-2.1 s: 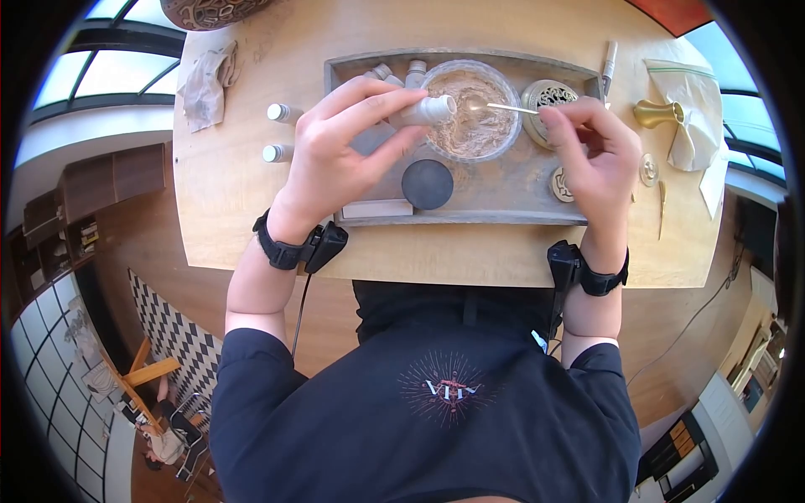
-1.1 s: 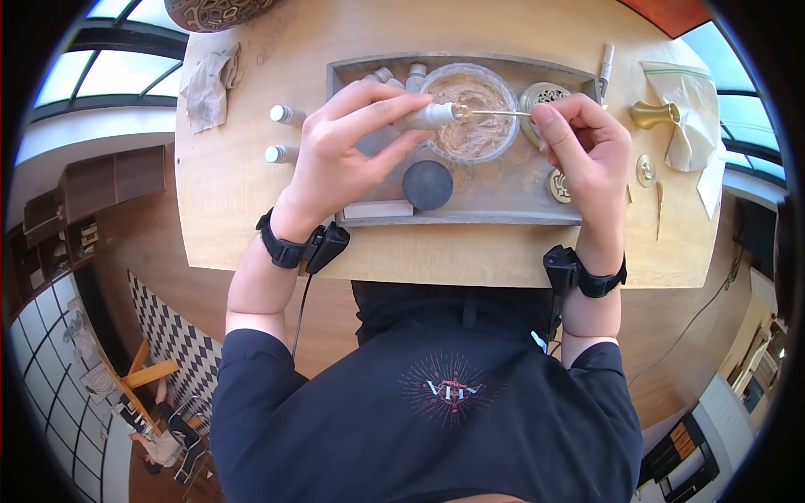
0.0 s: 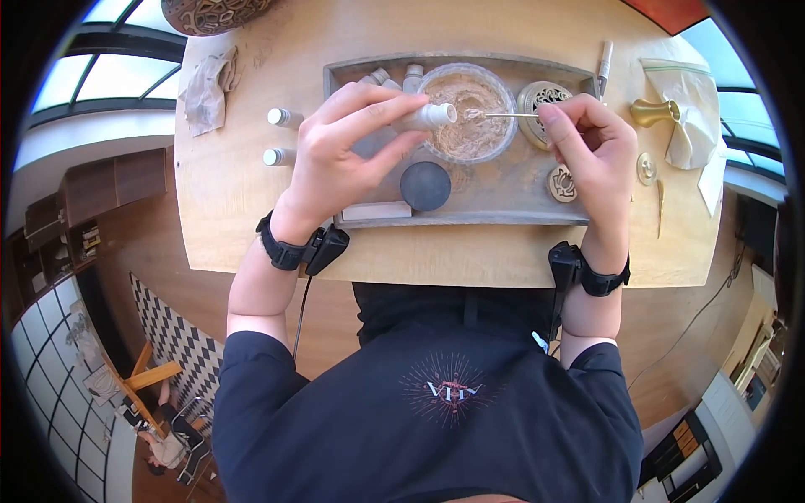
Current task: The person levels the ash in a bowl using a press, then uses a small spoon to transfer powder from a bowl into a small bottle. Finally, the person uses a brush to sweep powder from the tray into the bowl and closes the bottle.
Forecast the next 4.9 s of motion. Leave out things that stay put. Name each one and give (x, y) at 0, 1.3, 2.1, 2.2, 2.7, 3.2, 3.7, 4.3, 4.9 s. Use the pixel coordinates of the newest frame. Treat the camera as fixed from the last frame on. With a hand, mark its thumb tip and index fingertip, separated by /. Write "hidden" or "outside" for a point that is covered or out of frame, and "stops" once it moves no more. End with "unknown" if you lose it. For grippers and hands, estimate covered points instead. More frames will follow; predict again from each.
small long-handled brass spoon: (516, 116) (510, 114) (498, 120) (490, 128) (511, 113) (494, 120) (508, 137) (527, 111) (522, 107)
right hand: (541, 111)/(542, 121) (533, 109)/(534, 121) (519, 119)/(528, 121) (507, 127)/(518, 129) (534, 107)/(534, 118) (523, 117)/(526, 118) (528, 130)/(542, 141) (555, 101)/(552, 115) (541, 106)/(543, 112)

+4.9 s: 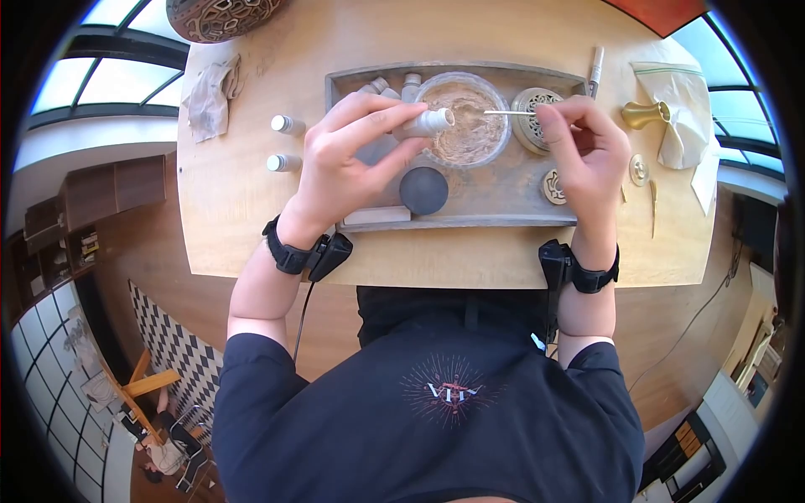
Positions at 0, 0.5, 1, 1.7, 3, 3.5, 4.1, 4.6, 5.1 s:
small long-handled brass spoon: (514, 113) (496, 127) (499, 115) (489, 138) (493, 138) (519, 112) (513, 113) (489, 134) (514, 109)
right hand: (533, 112)/(535, 117) (512, 118)/(515, 128) (520, 109)/(519, 115) (503, 131)/(512, 136) (508, 128)/(519, 138) (539, 103)/(537, 116) (533, 111)/(537, 116) (504, 128)/(513, 134) (540, 97)/(536, 109)

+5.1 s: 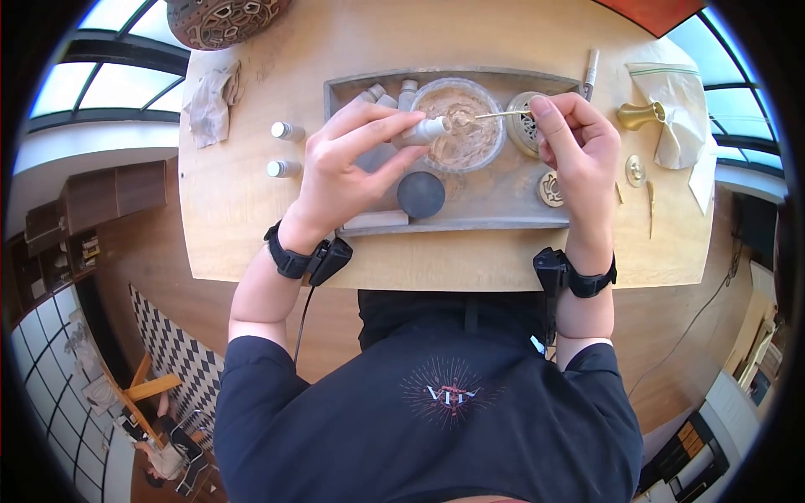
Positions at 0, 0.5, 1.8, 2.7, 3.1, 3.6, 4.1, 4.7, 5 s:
small long-handled brass spoon: (508, 113) (488, 131) (476, 131) (479, 138) (510, 113) (484, 132) (501, 120) (504, 135) (492, 138)
right hand: (533, 101)/(529, 113) (517, 129)/(526, 131) (502, 125)/(509, 130) (492, 132)/(495, 134) (534, 102)/(530, 115) (509, 129)/(515, 129) (529, 119)/(533, 122) (517, 126)/(525, 133) (510, 122)/(515, 133)

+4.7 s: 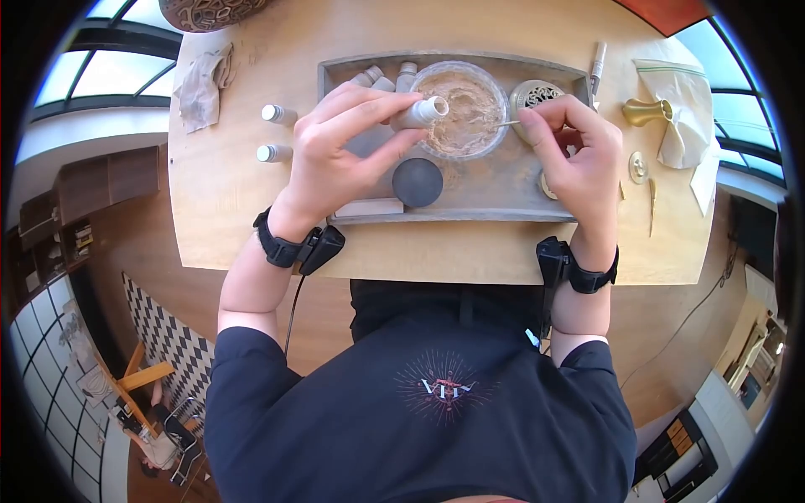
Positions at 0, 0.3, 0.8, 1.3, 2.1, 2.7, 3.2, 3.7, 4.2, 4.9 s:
small long-handled brass spoon: (508, 123) (495, 126) (518, 98) (480, 119) (479, 127) (502, 102) (493, 123) (509, 104) (492, 112) (504, 112)
right hand: (523, 114)/(531, 122) (514, 110)/(520, 122) (548, 81)/(543, 100) (503, 110)/(513, 113) (492, 118)/(498, 120) (525, 93)/(522, 102) (512, 113)/(518, 118) (532, 90)/(529, 104) (521, 108)/(530, 115) (523, 96)/(525, 110)

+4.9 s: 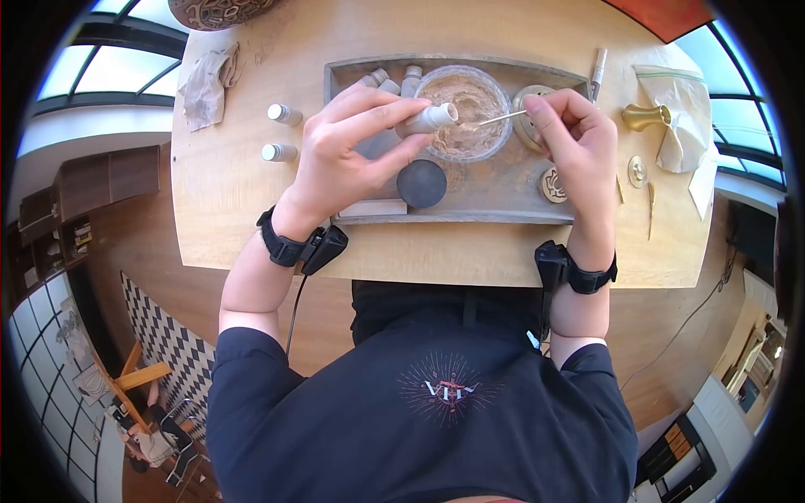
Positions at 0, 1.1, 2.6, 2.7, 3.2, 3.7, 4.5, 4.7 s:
small long-handled brass spoon: (508, 116) (499, 137) (485, 133) (486, 131) (520, 104) (490, 118) (493, 133) (498, 123)
right hand: (527, 101)/(528, 114) (514, 126)/(527, 137) (499, 127)/(508, 130) (500, 123)/(509, 130) (542, 91)/(538, 105) (517, 116)/(521, 113) (508, 124)/(518, 131) (515, 111)/(519, 122)

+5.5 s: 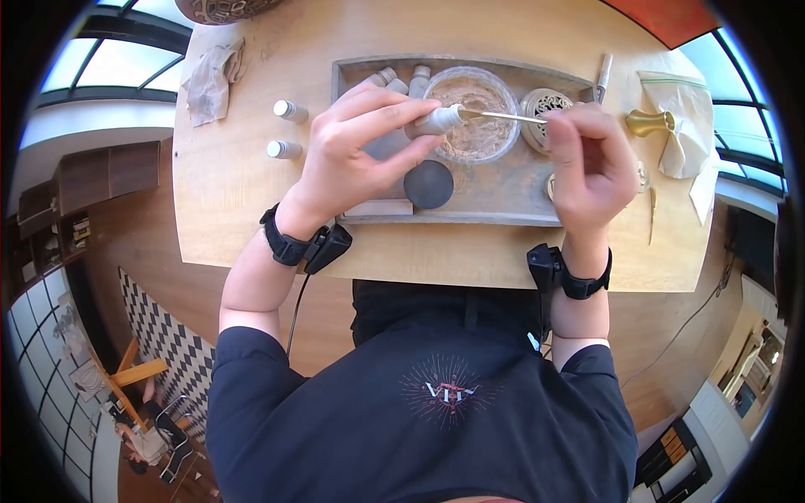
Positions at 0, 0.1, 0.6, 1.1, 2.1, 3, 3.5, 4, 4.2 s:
small long-handled brass spoon: (513, 117) (527, 109) (498, 131) (525, 103) (504, 118) (504, 123) (529, 113) (484, 130) (484, 134)
right hand: (547, 115)/(551, 118) (554, 110)/(555, 116) (515, 118)/(519, 127) (558, 92)/(550, 107) (528, 117)/(537, 122) (525, 124)/(539, 128) (550, 114)/(557, 122) (503, 128)/(512, 129) (501, 130)/(510, 133)

